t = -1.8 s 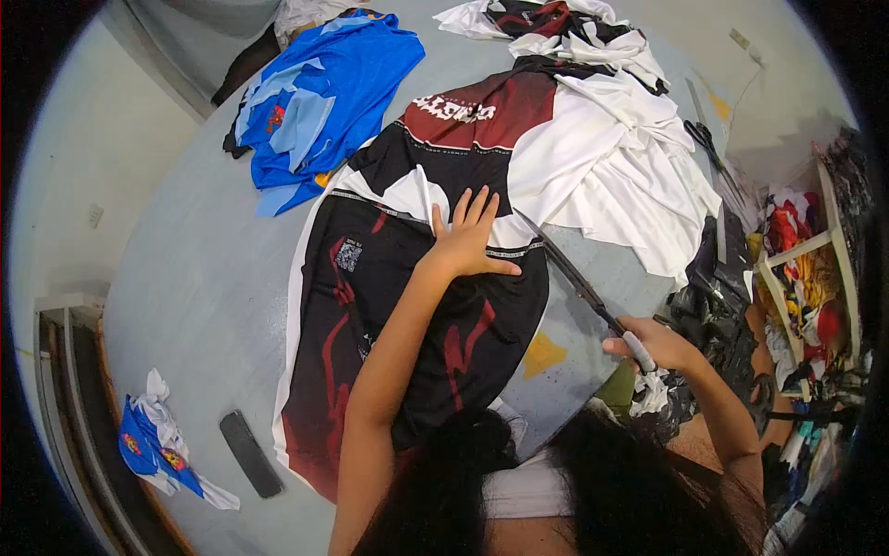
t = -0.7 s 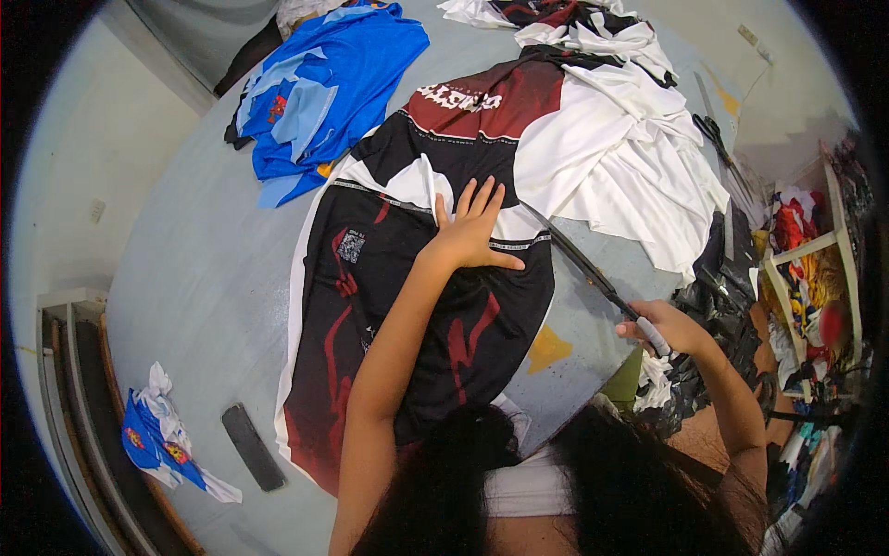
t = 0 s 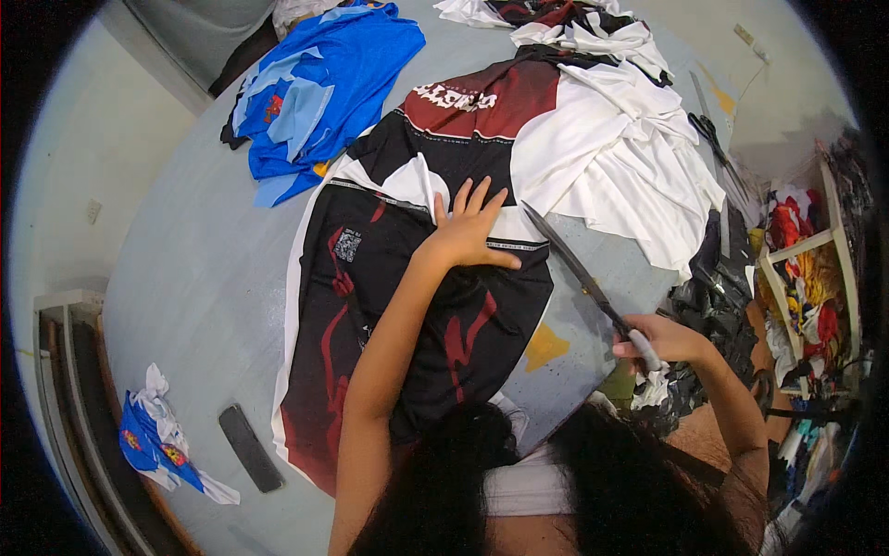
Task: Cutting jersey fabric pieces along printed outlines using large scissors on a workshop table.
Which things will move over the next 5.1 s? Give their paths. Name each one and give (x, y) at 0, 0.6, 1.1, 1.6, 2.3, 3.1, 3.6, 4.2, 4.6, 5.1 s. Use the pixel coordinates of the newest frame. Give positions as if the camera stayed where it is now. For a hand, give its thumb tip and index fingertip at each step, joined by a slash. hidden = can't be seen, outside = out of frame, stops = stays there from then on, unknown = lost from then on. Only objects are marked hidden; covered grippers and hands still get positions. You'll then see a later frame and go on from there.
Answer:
large black scissors with white-wrapped handle: (593, 289) (567, 282) (558, 283) (552, 286) (542, 275) (531, 268) (527, 269) (521, 249) (518, 244) (516, 243)
left hand: (513, 264)/(498, 191) (511, 246)/(494, 178) (510, 254)/(489, 178) unknown
right hand: (613, 346)/(621, 347) (572, 325)/(587, 337) (553, 326)/(572, 344) (546, 327)/(564, 348) (537, 297)/(549, 344) (525, 286)/(529, 319) (514, 289)/(523, 324) (516, 258)/(512, 297) (513, 253)/(509, 288) (510, 250)/(506, 286)

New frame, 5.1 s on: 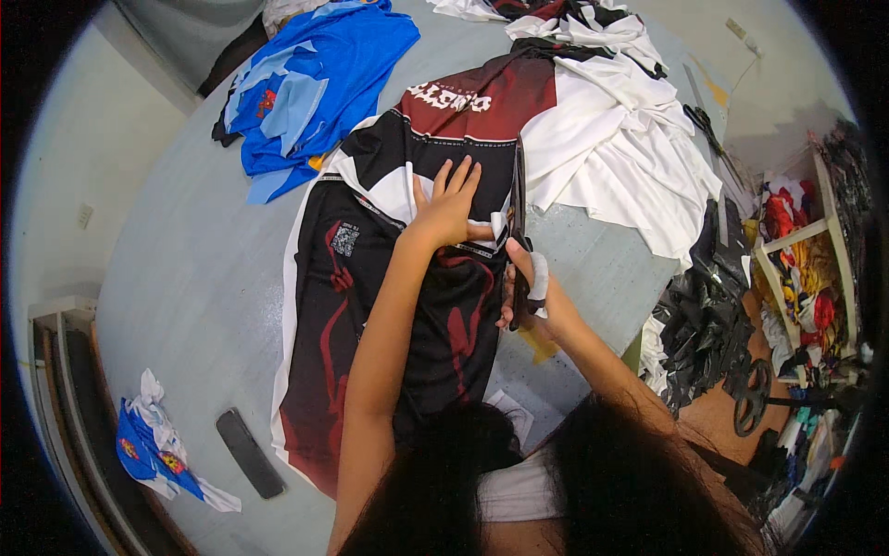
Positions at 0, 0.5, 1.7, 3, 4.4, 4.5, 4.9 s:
large black scissors with white-wrapped handle: (518, 234) (515, 234) (539, 242) (660, 297) (610, 22) (626, 35) (687, 217)
black and maroon printed jersey fabric with white margin: hidden hidden (461, 168) (556, 154) (475, 138) (465, 153) (499, 165)
right hand: (513, 240)/(509, 278) (511, 237)/(502, 273) (541, 255)/(540, 290) (674, 336)/(672, 350) (613, 57)/(615, 54) (629, 72)/(632, 69) (685, 261)/(685, 271)

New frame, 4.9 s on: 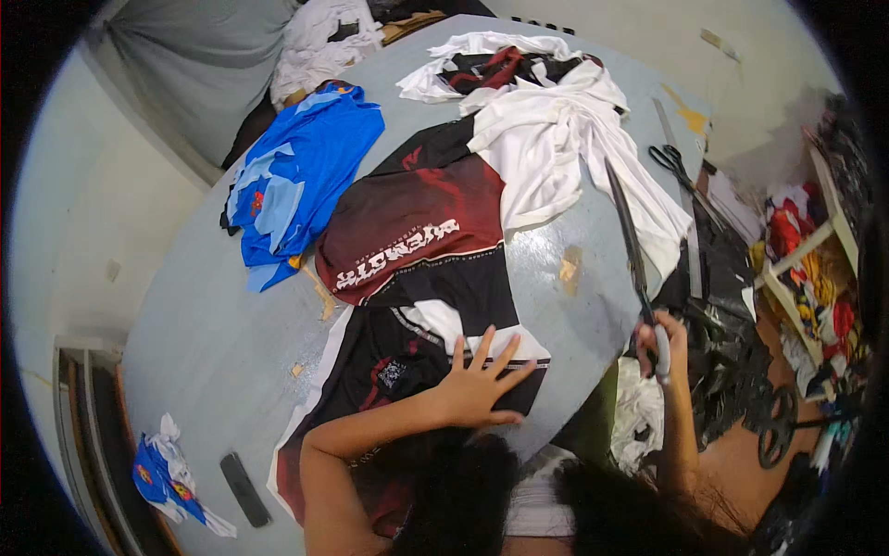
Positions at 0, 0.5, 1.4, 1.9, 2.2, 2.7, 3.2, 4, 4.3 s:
large black scissors with white-wrapped handle: (639, 278) (575, 348) (516, 300) (512, 310) (509, 309) (511, 311) (513, 311) (510, 300) (511, 298)
left hand: (518, 412)/(527, 362) (494, 267)/(480, 209) unknown
right hand: (637, 326)/(641, 335) (585, 396)/(586, 400) (507, 325)/(522, 348) (496, 332)/(522, 359) (498, 330)/(519, 359) (499, 332)/(519, 358) (504, 332)/(518, 360) (497, 320)/(508, 344) (497, 316)/(511, 344)

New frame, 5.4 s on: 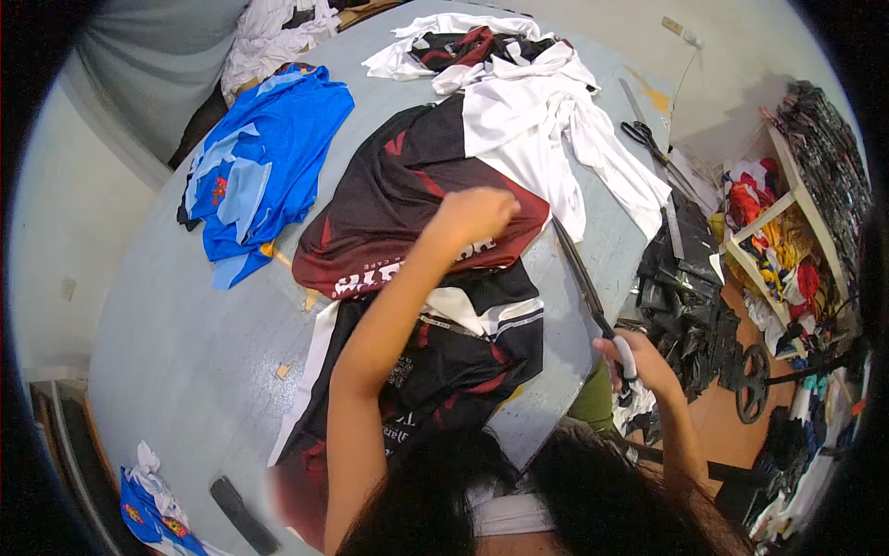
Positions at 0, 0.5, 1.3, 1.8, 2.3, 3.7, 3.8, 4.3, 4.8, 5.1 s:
large black scissors with white-wrapped handle: (596, 309) (634, 329) (610, 348) (582, 344) (562, 313) (555, 307) (556, 307) (557, 303) (561, 305) (567, 301)
black and maroon printed jersey fabric with white margin: (438, 236) (496, 244) (485, 231) (464, 248) stops
left hand: (513, 210)/(510, 201) (536, 286)/(511, 250) (545, 271)/(544, 226) (529, 267)/(531, 212) (524, 266)/(517, 201) (516, 263)/(504, 201) stops
right hand: (597, 343)/(610, 360) (637, 367)/(646, 382) (617, 405)/(619, 403) (591, 382)/(592, 400) (557, 345)/(569, 371) (543, 328)/(558, 359) (543, 329)/(559, 360) (542, 329)/(561, 360) (549, 331)/(564, 359) (559, 327)/(572, 360)

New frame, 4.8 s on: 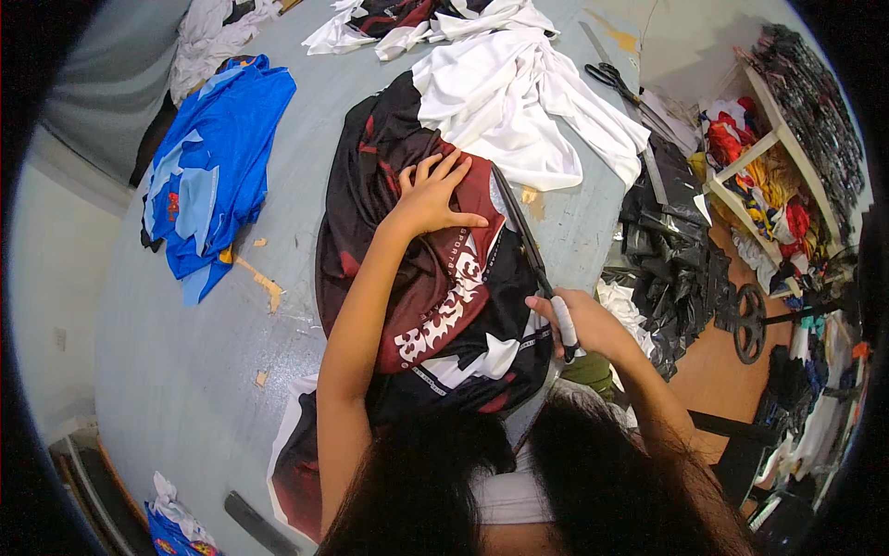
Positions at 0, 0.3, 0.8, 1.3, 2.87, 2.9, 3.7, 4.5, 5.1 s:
large black scissors with white-wrapped handle: (538, 268) (541, 263) (525, 237) (538, 238) (652, 341) (662, 331) (297, 255) (276, 312) (276, 312)
black and maroon printed jersey fabric with white margin: (422, 221) (422, 220) (422, 222) (422, 223) (444, 276) (442, 275) (469, 267) (440, 223) (404, 197)
left hand: (483, 231)/(465, 162) (483, 232)/(466, 163) (483, 232)/(466, 163) (481, 237)/(469, 168) (372, 164)/(360, 161) (357, 154)/(338, 152) (439, 149)/(463, 157) (308, 85)/(316, 80) (191, 140)/(185, 128)
right hand: (527, 299)/(548, 325) (537, 294)/(557, 325) (517, 260)/(541, 302) (535, 268)/(557, 301) (687, 406)/(683, 375) (690, 399)/(687, 363) (279, 326)/(292, 302) (557, 139)/(560, 129) (529, 14)/(535, 2)

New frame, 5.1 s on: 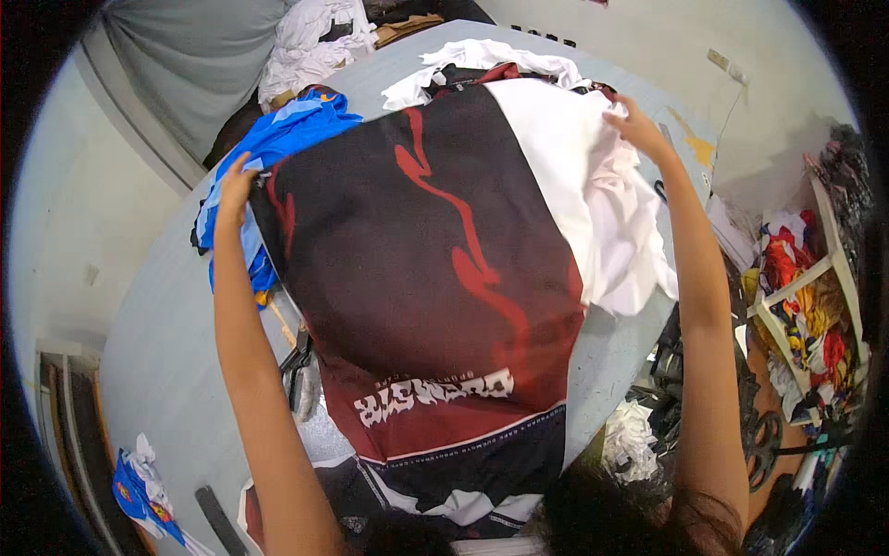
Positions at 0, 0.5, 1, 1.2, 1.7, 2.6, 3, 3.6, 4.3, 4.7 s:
large black scissors with white-wrapped handle: (300, 354) (300, 354) (300, 354) (300, 354) (300, 354) (300, 354) (300, 354) (300, 354) (303, 385) (349, 467)
black and maroon printed jersey fabric with white margin: (444, 285) (440, 321) (417, 356) (422, 358) stops
left hand: (254, 170)/(251, 154) (473, 398)/(468, 344) (439, 474)/(449, 423) (446, 471)/(457, 423) outside unknown
right hand: (606, 118)/(615, 102) (599, 347)/(591, 306) (641, 501)/(651, 453) (567, 515)/(565, 477) (542, 505)/(540, 468) (500, 492)/(495, 461) (492, 498)/(485, 468) unknown

